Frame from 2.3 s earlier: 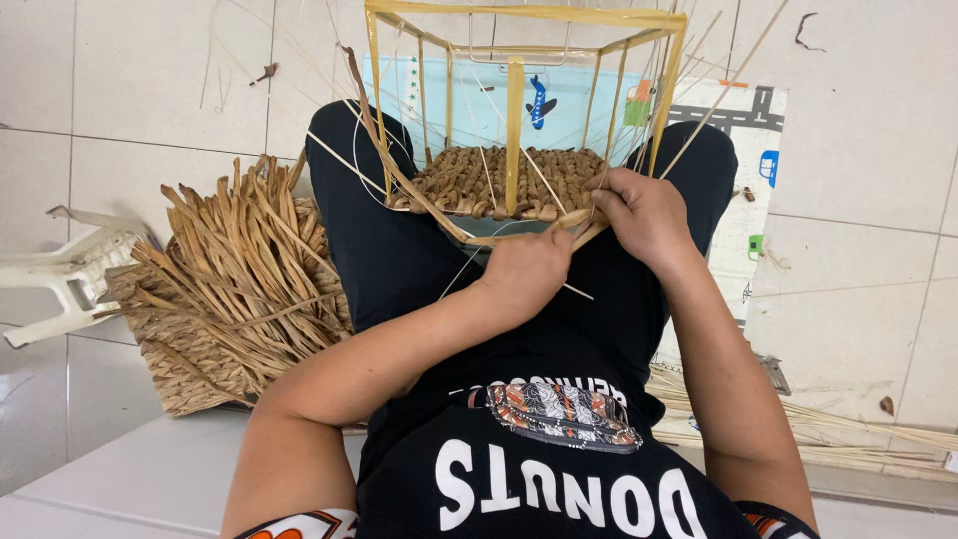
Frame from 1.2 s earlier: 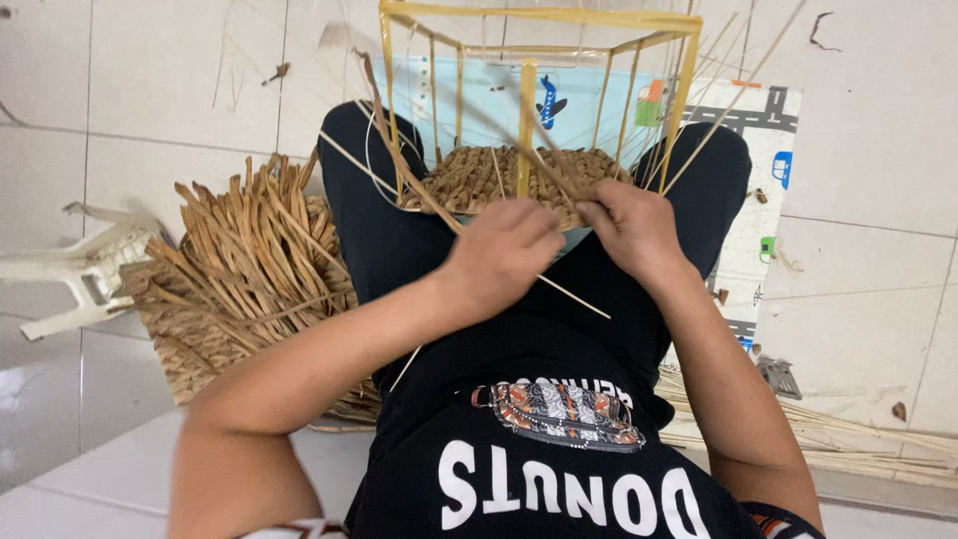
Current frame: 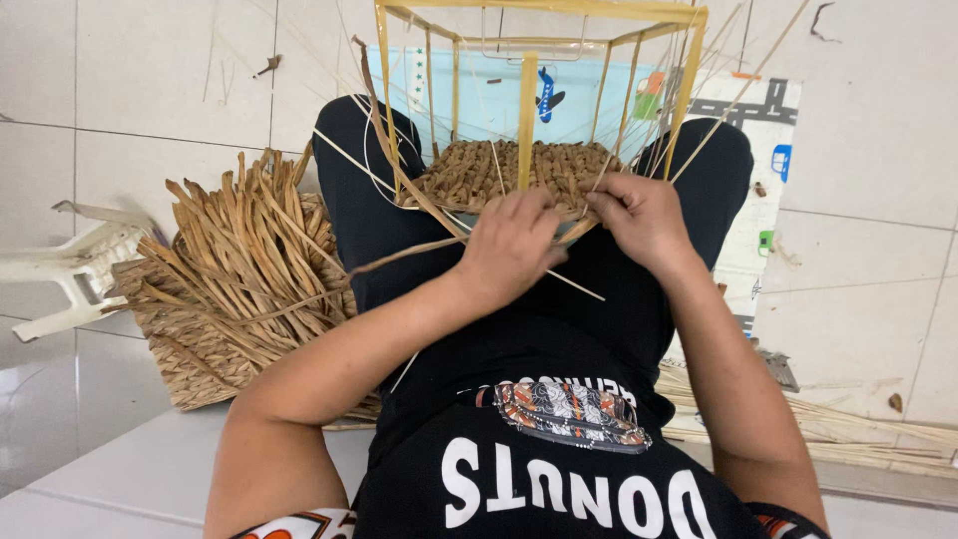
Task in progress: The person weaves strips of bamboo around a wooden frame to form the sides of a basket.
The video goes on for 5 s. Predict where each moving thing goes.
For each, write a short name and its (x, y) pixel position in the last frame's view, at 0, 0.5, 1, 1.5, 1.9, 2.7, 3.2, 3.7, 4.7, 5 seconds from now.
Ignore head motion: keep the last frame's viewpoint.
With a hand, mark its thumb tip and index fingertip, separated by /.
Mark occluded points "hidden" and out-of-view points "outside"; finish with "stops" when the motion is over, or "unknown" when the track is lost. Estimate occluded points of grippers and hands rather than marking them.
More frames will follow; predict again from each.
long brown dried strip: (418, 196) (418, 196) (448, 259) (434, 156) (412, 115) (414, 161) (389, 218) (380, 220) (357, 224) (356, 223)
short brown dried strip: (412, 252) (398, 218) (484, 215) (447, 234) (407, 233) (487, 310) (416, 364) (466, 302) (544, 208) (513, 190)
left hand: (546, 232)/(553, 219) (527, 194)/(526, 191) (487, 283)/(482, 249) (282, 93)/(242, 69) (521, 238)/(524, 223) (488, 271)/(473, 247) (555, 250)/(553, 250) (535, 219)/(534, 194) (508, 199)/(505, 201) (493, 184)/(485, 172)
right hand: (591, 197)/(586, 186) (600, 185)/(617, 181) (560, 221)/(564, 210) (561, 214)/(581, 215) (564, 212)/(578, 210) (560, 213)/(575, 211) (554, 230)/(556, 214) (562, 197)/(563, 189) (580, 179)/(597, 167) (542, 213)/(543, 202)

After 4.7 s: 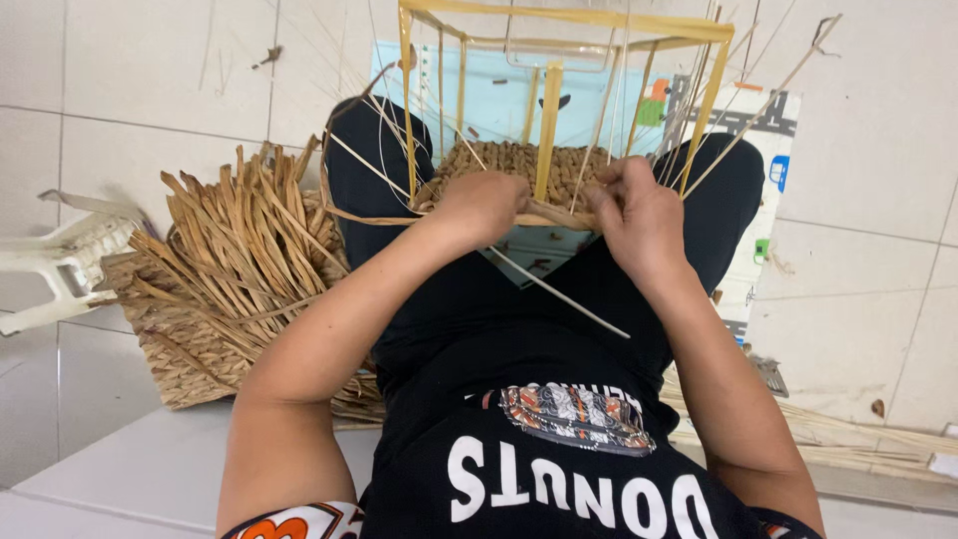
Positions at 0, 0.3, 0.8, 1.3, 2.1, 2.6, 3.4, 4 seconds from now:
basket frame with woven base: (548, 132) (554, 136) (567, 133) (568, 136) (544, 132) (557, 136) (564, 126) (564, 126)
long brown dried strip: (374, 220) (373, 219) (391, 245) (388, 245) (412, 305) (375, 278) stops
short brown dried strip: (551, 214) (522, 195) (532, 135) (596, 69) (487, 225) (439, 200) hidden hidden
wide tan dried strip: hidden hidden hidden hidden hidden (239, 267) (342, 206) (509, 265)
left hand: (517, 204)/(514, 206) (506, 188)/(498, 176) (544, 263)/(535, 267) (549, 166)/(551, 154) (411, 235)/(410, 237) (268, 272)/(256, 283) (434, 322)/(449, 309) (418, 329)/(435, 318)
right hand: (591, 188)/(608, 178) (552, 219)/(552, 208) (570, 203)/(583, 193) (560, 213)/(557, 199) (559, 184)/(576, 173) (585, 178)/(595, 159) (485, 269)/(471, 251) (527, 235)/(543, 245)

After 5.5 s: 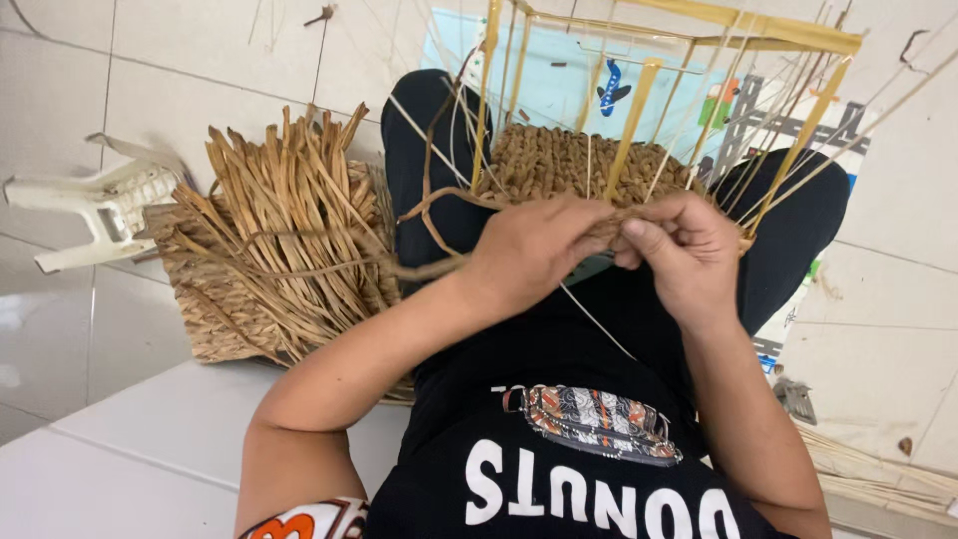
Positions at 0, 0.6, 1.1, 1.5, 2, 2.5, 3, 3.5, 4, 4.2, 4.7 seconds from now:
basket frame with woven base: (626, 127) (612, 134) (605, 133) (609, 135) (613, 135) (619, 135) (632, 137) (627, 136) (626, 132) stops
long brown dried strip: (434, 232) (428, 226) (420, 223) (427, 226) (432, 229) (447, 218) (481, 202) (488, 117) (473, 113) (455, 166) (445, 219)
wide tan dried strip: (427, 271) (410, 249) (402, 253) (409, 235) (430, 259) (571, 214) (449, 262) (475, 282) (496, 366) (494, 357) (491, 352)
left hand: (595, 241)/(602, 214) (580, 216)/(575, 208) (577, 209)/(567, 196) (575, 211)/(574, 198) (560, 257)/(559, 239) (545, 210)/(547, 197) (394, 199)/(362, 168) (565, 196)/(552, 201) (584, 230)/(595, 240) (582, 212)/(590, 191) (568, 239)/(550, 217)
right hand: (640, 221)/(646, 215) (608, 228)/(606, 217) (596, 213)/(609, 216) (603, 219)/(607, 217) (615, 211)/(608, 195) (609, 202)/(612, 184) (590, 220)/(596, 214) (592, 217)/(605, 208) (585, 202)/(598, 188) (581, 225)/(579, 212) (590, 196)/(587, 193)

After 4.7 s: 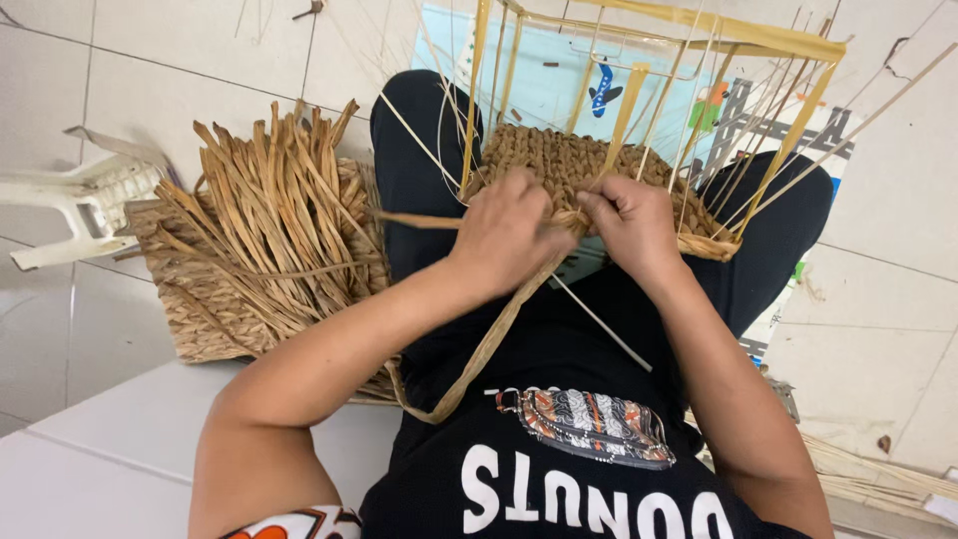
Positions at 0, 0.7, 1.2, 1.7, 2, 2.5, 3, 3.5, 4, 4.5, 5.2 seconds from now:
long brown dried strip: (434, 222) (487, 258) (421, 267) (428, 262) (398, 265) (405, 265) (434, 287) (543, 217) (461, 158) (412, 108) (405, 138)
wide tan dried strip: (482, 356) (510, 230) (434, 117) (443, 135) (400, 193) (389, 243) (409, 235) (354, 252) (449, 234) (476, 345) (445, 362)
left hand: (559, 242)/(541, 219) (508, 215)/(499, 202) (523, 267)/(522, 258) (528, 224)/(534, 231) (577, 183)/(583, 171) (510, 216)/(517, 211) (535, 259)/(544, 233) (518, 200)/(523, 198) (432, 168)/(435, 159) (523, 245)/(533, 247) (520, 256)/(534, 244)
right hand: (582, 198)/(580, 195) (549, 227)/(557, 211) (558, 209)/(573, 202) (560, 208)/(563, 199) (555, 232)/(546, 222) (564, 187)/(567, 187) (567, 181)/(572, 194) (573, 184)/(588, 184) (531, 211)/(538, 206) (535, 205)/(539, 196) (536, 213)/(537, 202)

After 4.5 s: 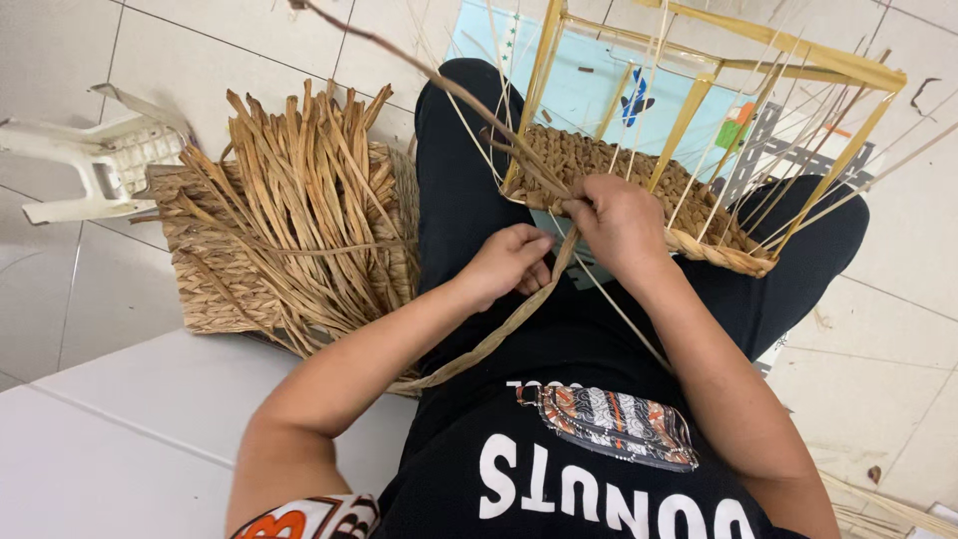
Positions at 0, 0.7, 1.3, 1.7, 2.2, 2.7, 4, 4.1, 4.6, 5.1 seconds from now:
basket frame with woven base: (666, 138) (674, 139) (679, 142) (682, 143) (689, 146) stops
long brown dried strip: (457, 93) (448, 123) (458, 145) (553, 209) hidden hidden (529, 241) (524, 239) hidden hidden
wide tan dried strip: (494, 338) (460, 352) (488, 326) (486, 324) (431, 200) (434, 169) (402, 222) (522, 219) (432, 186) (520, 201)
left hand: (547, 243)/(555, 247) (554, 254)/(567, 243) (551, 197)/(554, 191) (522, 228)/(546, 206) (538, 193)/(542, 180) (544, 200)/(552, 181) (516, 203)/(514, 190) (512, 201)/(508, 194) (522, 219)/(523, 211) (508, 188)/(516, 184)
right hand: (569, 205)/(573, 196) (569, 213)/(571, 202) (574, 206)/(578, 198) (583, 186)/(589, 185) (583, 194)/(592, 200) (554, 204)/(570, 200) (559, 182)/(563, 180) (560, 173)/(563, 172) (564, 177)/(563, 181) (530, 198)/(543, 186)

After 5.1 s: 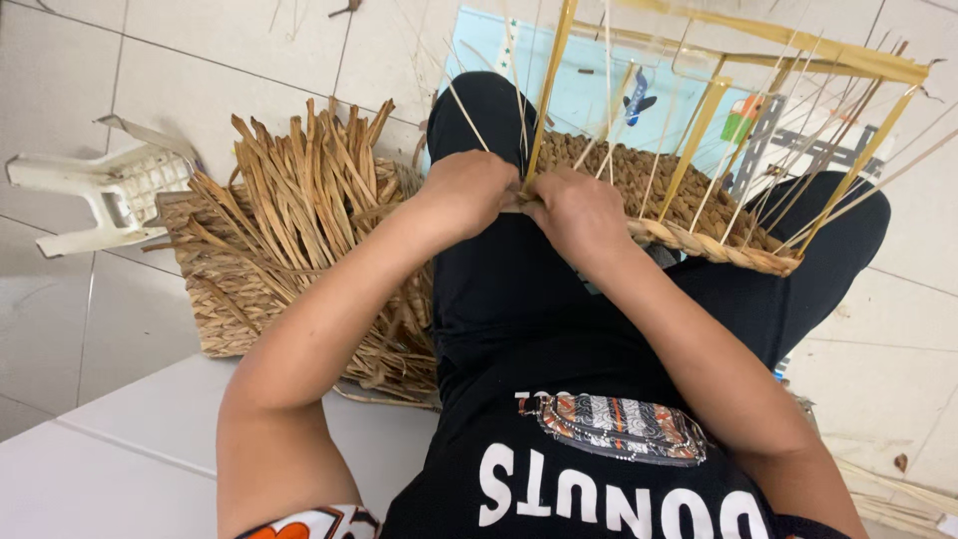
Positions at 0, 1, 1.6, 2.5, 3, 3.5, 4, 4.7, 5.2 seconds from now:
basket frame with woven base: (683, 141) (689, 148) (671, 134) (664, 140) (666, 138) (625, 155) (625, 155) (653, 142) (657, 133)
long brown dried strip: hidden (577, 82) (411, 208) (331, 217) (331, 217) (331, 217) (331, 217) (365, 186) (374, 159)
wide tan dried strip: (516, 207) (501, 221) (482, 232) (475, 233) (475, 233) (475, 233) (487, 225) (504, 214) (514, 206)
light tan dried strip: hidden hidden hidden hidden (256, 200) (482, 205) (507, 212) (398, 230) (407, 222)
left hand: (504, 194)/(511, 190) (528, 146)/(525, 141) (423, 199)/(416, 198) (254, 259)/(240, 257) (274, 223)/(268, 225) (371, 233)/(384, 210) (486, 274)/(487, 178) (513, 179)/(505, 177) (515, 174)/(519, 171)
right hand: (525, 203)/(537, 191) (545, 173)/(542, 172) (539, 168)/(536, 155) (563, 154)/(559, 154) (562, 162)/(559, 160) (657, 162)/(630, 146) (576, 178)/(583, 183) (531, 191)/(536, 194) (531, 185)/(542, 162)

